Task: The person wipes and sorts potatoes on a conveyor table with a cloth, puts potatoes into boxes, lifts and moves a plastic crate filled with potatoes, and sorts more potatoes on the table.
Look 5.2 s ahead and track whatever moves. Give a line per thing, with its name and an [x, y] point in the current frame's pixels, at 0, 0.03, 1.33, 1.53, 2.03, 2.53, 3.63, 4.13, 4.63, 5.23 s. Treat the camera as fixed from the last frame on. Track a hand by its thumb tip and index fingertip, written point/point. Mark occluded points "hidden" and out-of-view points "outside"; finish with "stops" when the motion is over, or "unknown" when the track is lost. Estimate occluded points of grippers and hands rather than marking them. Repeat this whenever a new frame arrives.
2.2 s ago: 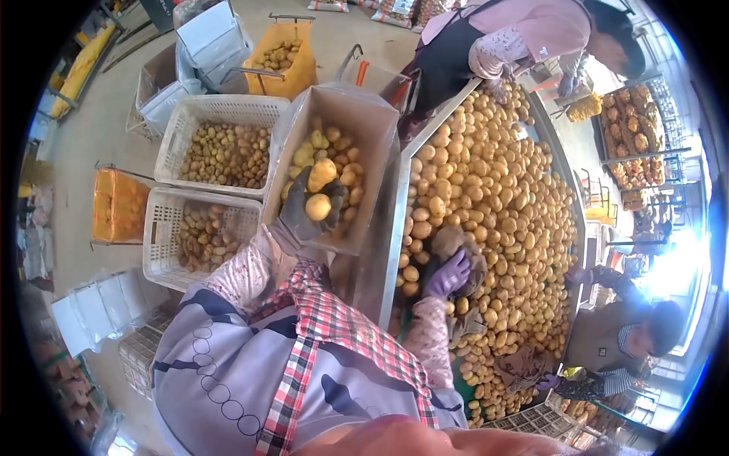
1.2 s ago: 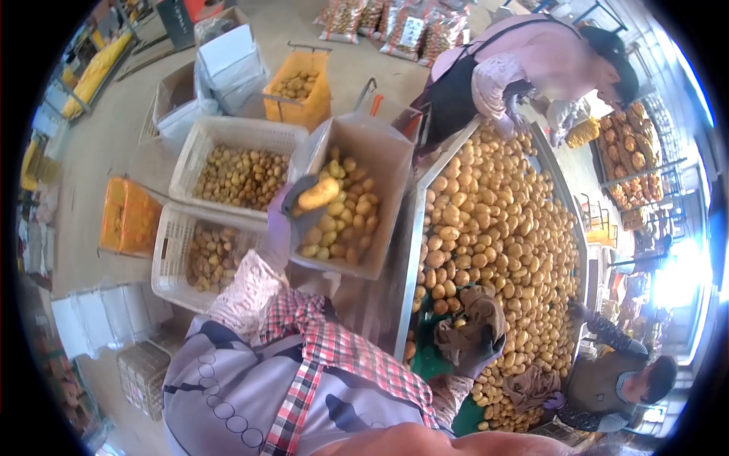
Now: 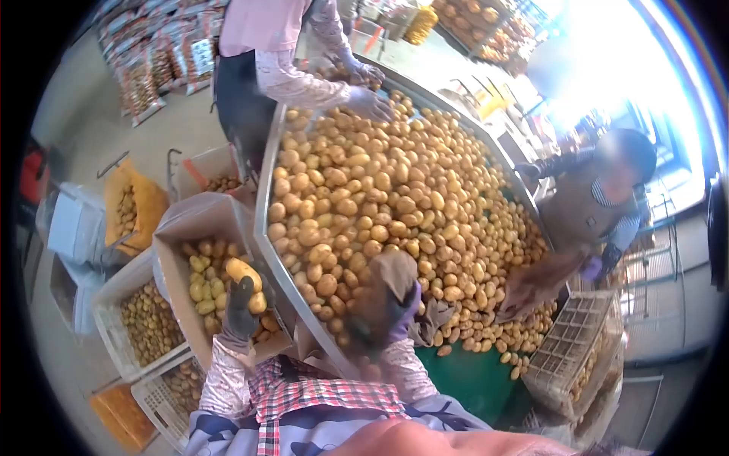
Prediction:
brown wiping cloth: [385, 294] [384, 287] [468, 311] [429, 312] [431, 233] [433, 313] [386, 306] [371, 315] [369, 323] [370, 302]
long yellow potato: [244, 274] [249, 273] [312, 279] [327, 276] [323, 277] [329, 276] [313, 281] [234, 370] [223, 359] hidden
round yellow potato: [257, 302] [263, 302] hidden hidden hidden hidden hidden [246, 396] [235, 382] [224, 333]
left hand: [246, 281]/[259, 274] [252, 281]/[262, 274] [330, 289]/[319, 273] [339, 285]/[329, 268] [336, 286]/[326, 269] [343, 286]/[327, 272] [322, 302]/[317, 280] [232, 374]/[237, 358] [214, 367]/[221, 352] [198, 332]/[213, 318]
right hand: [374, 289]/[384, 272] [374, 285]/[385, 268] [504, 313]/[511, 305] [435, 321]/[466, 315] [442, 204]/[445, 198] [454, 316]/[460, 306] [412, 330]/[411, 321] [377, 306]/[370, 297] [378, 323]/[375, 313] [373, 337]/[377, 324]

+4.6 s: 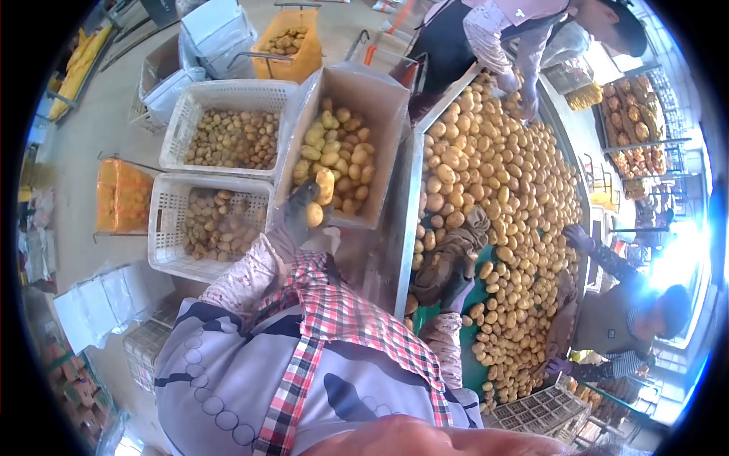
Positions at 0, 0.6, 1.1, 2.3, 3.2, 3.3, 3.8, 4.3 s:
brown wiping cloth: [451, 256] [454, 249] [457, 227] [434, 354] [467, 275] [464, 289] [460, 370] [444, 284]
round yellow potato: [313, 213] [343, 169] [376, 169] hidden hidden hidden hidden hidden
left hand: [313, 184]/[324, 181] [322, 150]/[343, 151] [375, 170]/[378, 164] [436, 349]/[444, 348] [467, 242]/[472, 237] [464, 274]/[467, 269] [408, 408]/[413, 402] [463, 265]/[470, 257]
right hand: [460, 261]/[461, 253] [437, 274]/[449, 266] [461, 235]/[475, 227] [469, 399]/[473, 406] [498, 282]/[501, 281] [475, 303]/[478, 304] [495, 427]/[504, 421] [433, 322]/[430, 318]

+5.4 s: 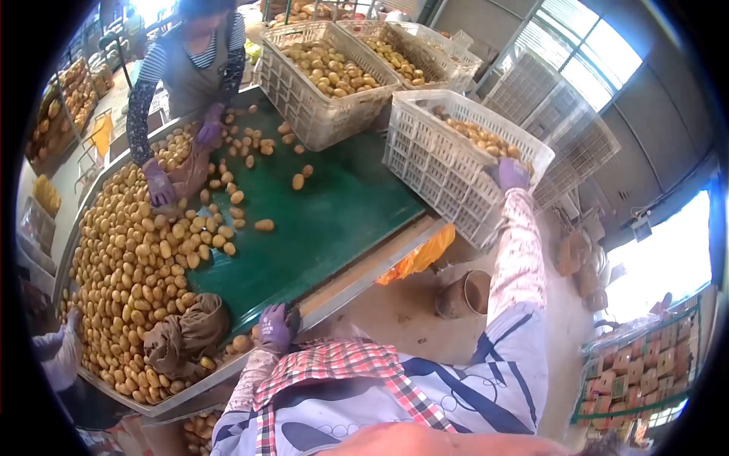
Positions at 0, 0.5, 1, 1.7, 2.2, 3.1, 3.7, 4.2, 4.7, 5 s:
white plastic crate: [465, 169] [405, 199] [370, 201] [325, 218] [244, 224] [145, 213] [107, 219] [140, 221] [159, 139] [293, 192]
batch of unwiped potatoes: [478, 137] [407, 185] [363, 209] [318, 224] [226, 195] [139, 233] [128, 311] [148, 304] stops
left hand: [295, 312]/[288, 309] [286, 290]/[282, 276] [368, 302]/[366, 292] [233, 345]/[230, 331] [156, 327]/[152, 322] [112, 300]/[127, 300] [153, 299]/[161, 282] [199, 273]/[214, 261] [245, 269]/[235, 259] [321, 294]/[323, 285]
right hand: [499, 161]/[505, 163] [418, 253]/[425, 239] [443, 241]/[441, 241] [448, 243]/[441, 242] [399, 234]/[388, 232] [154, 127]/[151, 138] [42, 186]/[44, 185] [56, 193]/[69, 193] unknown

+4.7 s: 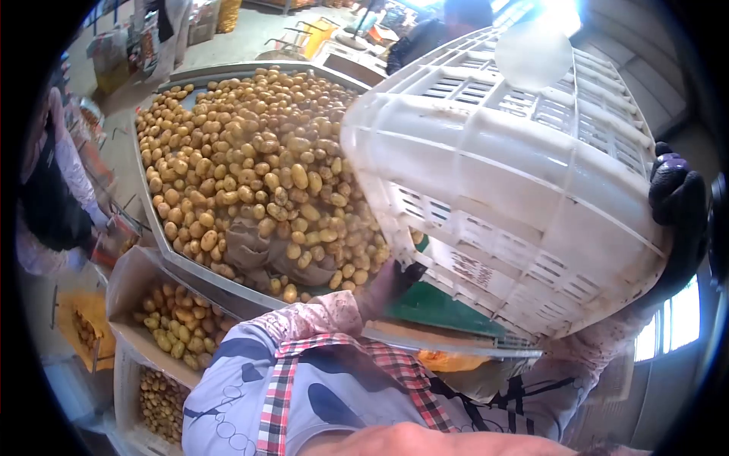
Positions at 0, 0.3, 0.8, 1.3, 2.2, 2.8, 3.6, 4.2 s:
white plastic crate: [507, 182] [510, 277] [528, 375] [504, 409] outside outside outside outside
left hand: [412, 274]/[416, 264] [433, 333]/[435, 328] [481, 372]/[480, 359] [480, 425]/[486, 421] outside outside outside [396, 409]/[397, 411]
right hand: [679, 196]/[657, 202] [629, 253]/[610, 268] [596, 414]/[588, 417] outside outside outside outside outside

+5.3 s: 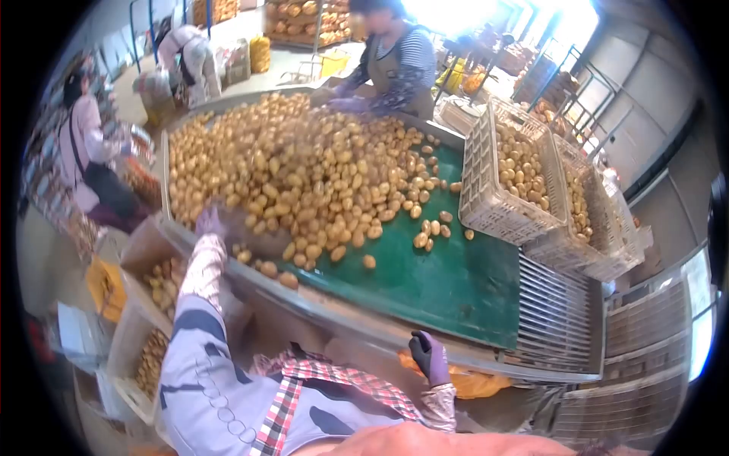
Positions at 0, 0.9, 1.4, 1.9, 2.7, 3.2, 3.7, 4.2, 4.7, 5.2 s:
brown wiping cloth: [248, 236] [198, 168] [224, 130] [262, 136] [273, 164] [283, 180] [291, 181] [324, 160] [316, 175] [328, 189]
left hand: [226, 221]/[214, 204] [169, 133]/[168, 120] [133, 122]/[134, 113] [208, 92]/[202, 93] [268, 149]/[267, 141] [275, 162]/[275, 149] [280, 148]/[280, 134] [330, 127]/[332, 116] [313, 179]/[319, 163] [348, 152]/[352, 140]
right hand: [411, 341]/[414, 334] [249, 229]/[253, 219] [274, 83]/[272, 87] [271, 86]/[279, 75] [275, 153]/[279, 140] [289, 166]/[289, 156] [312, 145]/[313, 145] [330, 121]/[344, 112] [323, 189]/[334, 176] [349, 151]/[358, 143]

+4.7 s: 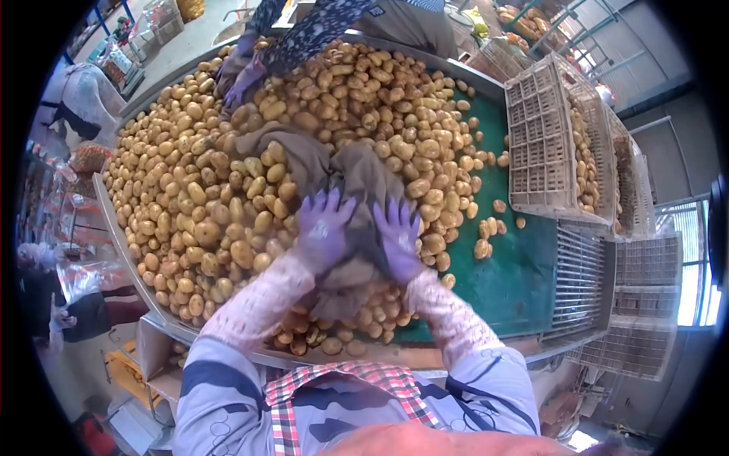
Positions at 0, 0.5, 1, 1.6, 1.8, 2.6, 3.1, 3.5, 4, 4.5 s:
brown wiping cloth: [347, 205] [357, 196] [362, 249] [358, 191] [379, 140] [389, 244] [407, 182] [426, 135] [399, 226] [310, 300]
left hand: [355, 229]/[353, 196] [375, 141]/[375, 117] [365, 208]/[366, 191] [335, 217]/[337, 187] [357, 155]/[367, 123] [356, 262]/[362, 237] [375, 196]/[385, 167] [402, 159]/[408, 128] [363, 232]/[373, 210] [299, 315]/[276, 295]
right hand: [367, 229]/[376, 202] [377, 139]/[384, 120] [387, 207]/[385, 188] [359, 228]/[373, 197] [392, 161]/[398, 132] [423, 251]/[421, 235] [423, 201]/[427, 173] [439, 148]/[441, 129] [429, 226]/[430, 209] [332, 321]/[325, 298]

